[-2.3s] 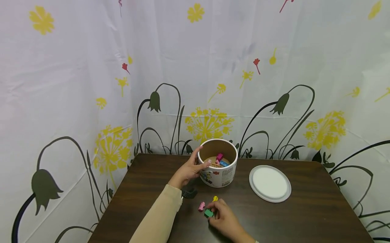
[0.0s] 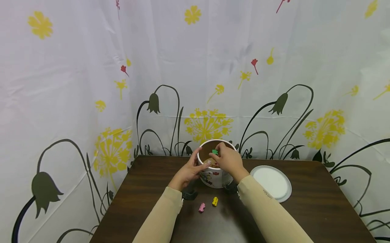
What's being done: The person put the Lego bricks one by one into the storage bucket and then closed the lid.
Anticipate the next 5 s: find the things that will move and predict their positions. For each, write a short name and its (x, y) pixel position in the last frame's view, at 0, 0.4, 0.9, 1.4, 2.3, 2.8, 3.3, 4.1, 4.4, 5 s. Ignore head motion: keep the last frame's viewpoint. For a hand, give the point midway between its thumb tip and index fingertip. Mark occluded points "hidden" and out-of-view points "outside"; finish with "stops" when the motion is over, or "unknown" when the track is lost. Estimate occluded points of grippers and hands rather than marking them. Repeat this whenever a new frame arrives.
yellow toy brick: (215, 201) (215, 201) (215, 201) (215, 201) (215, 201) (215, 201) (215, 201) (216, 205) (218, 201) (222, 196)
right hand: (206, 151) (206, 150) (206, 152) (205, 151) (213, 169) (215, 196) (206, 199) (208, 204) (210, 201) (211, 195)

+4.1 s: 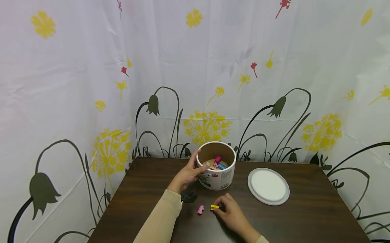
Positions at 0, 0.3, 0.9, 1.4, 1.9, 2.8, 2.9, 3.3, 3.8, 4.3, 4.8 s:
yellow toy brick: (215, 207) (217, 203) (221, 198) (231, 154) (223, 146) hidden hidden hidden hidden hidden hidden
right hand: (207, 206) (208, 203) (210, 197) (220, 154) (213, 148) (213, 146) (214, 146) (217, 147) (210, 161) (194, 196) (192, 212)

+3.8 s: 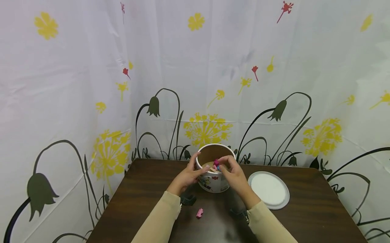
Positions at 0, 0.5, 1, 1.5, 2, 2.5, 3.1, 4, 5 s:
light pink toy brick: (200, 213) (200, 213) (200, 213) (203, 219) (206, 195) (226, 151) hidden hidden hidden
left hand: (197, 159) (197, 159) (197, 158) (197, 159) (197, 159) (197, 158) (197, 159) (202, 163) (243, 191)
right hand: (210, 163) (194, 199) (191, 216) (195, 219) (197, 194) (215, 154) (209, 161) (235, 168) (278, 186)

